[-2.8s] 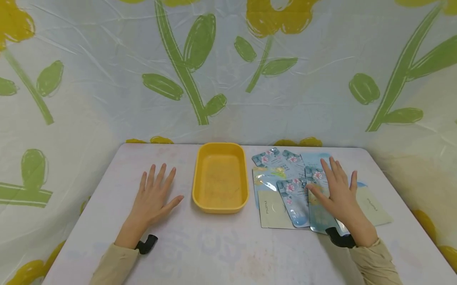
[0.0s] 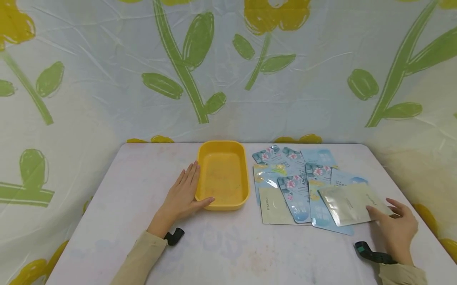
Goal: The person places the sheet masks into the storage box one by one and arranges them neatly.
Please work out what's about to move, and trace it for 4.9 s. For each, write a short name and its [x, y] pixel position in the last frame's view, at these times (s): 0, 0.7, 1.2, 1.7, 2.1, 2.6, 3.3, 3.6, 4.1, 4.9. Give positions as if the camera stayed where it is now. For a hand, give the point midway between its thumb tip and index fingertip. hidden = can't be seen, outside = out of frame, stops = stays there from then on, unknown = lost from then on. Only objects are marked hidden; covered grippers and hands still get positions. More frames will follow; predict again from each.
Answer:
cream sheet mask packet: [353, 203] [349, 201] [345, 197] [340, 197] [337, 196] [339, 196] [325, 183] [316, 178] [297, 172] [267, 164]
right hand: [387, 202] [391, 197] [380, 192] [369, 195] [368, 193] [366, 192] [349, 179] [337, 172] [318, 164] [287, 154]

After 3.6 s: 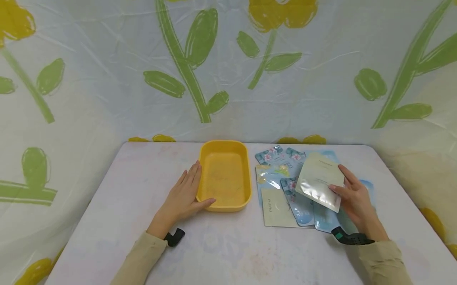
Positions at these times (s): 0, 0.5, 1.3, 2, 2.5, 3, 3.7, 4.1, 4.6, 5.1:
cream sheet mask packet: [321, 181] [301, 174] [271, 165] [237, 165] [226, 171] [223, 173] [222, 176] stops
right hand: [342, 174] [323, 166] [291, 156] [255, 154] [241, 159] [238, 163] [236, 162] [237, 163] [259, 162] [297, 168]

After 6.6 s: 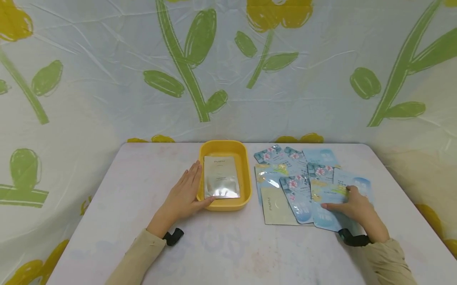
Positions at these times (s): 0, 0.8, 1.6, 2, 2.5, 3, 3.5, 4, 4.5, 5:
light blue and yellow sheet mask packet: [332, 204] [335, 202] [325, 189] [310, 180] [297, 173] [277, 167] [254, 166] [233, 167] [220, 170] [220, 173]
right hand: [346, 196] [344, 189] [332, 174] [320, 166] [306, 160] [288, 154] [263, 153] [243, 153] [233, 158] [233, 164]

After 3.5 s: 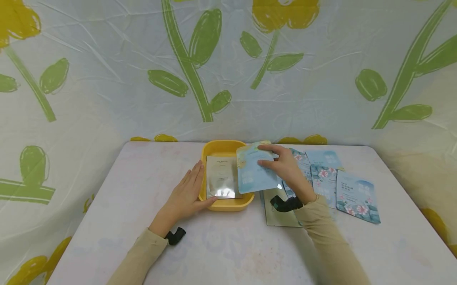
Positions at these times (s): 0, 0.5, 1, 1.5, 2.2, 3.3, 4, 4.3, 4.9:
light blue and yellow sheet mask packet: [257, 167] [236, 167] [223, 170] stops
right hand: [266, 153] [246, 154] [235, 159] [236, 164] [235, 165] [264, 146] [282, 174] [280, 189] [279, 198]

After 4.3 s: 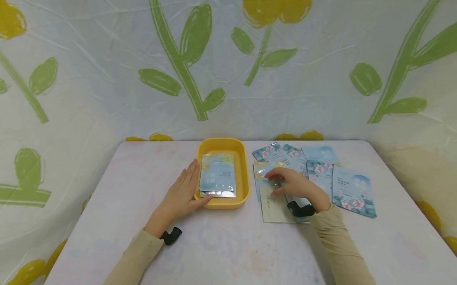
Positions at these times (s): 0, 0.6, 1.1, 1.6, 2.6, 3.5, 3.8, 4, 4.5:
cream sheet mask packet: [277, 206] [276, 205] [277, 203] [276, 185] [283, 174] [273, 167] [261, 164] [254, 161] [234, 164]
right hand: [276, 187] [275, 195] [277, 187] [285, 166] [307, 154] [293, 157] [282, 154] [273, 152] [250, 152]

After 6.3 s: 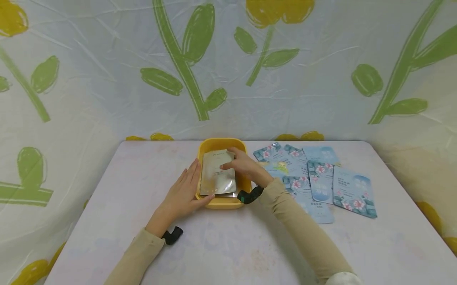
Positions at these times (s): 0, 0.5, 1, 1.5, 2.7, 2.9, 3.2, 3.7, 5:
blue floral sheet mask packet: [353, 192] [353, 192] [353, 192] [353, 192] [352, 191] [353, 191] [353, 191] [356, 189] [324, 170]
right hand: [231, 157] [240, 149] [265, 143] [320, 143] [367, 183] [366, 183] [367, 182] [371, 179] [342, 166]

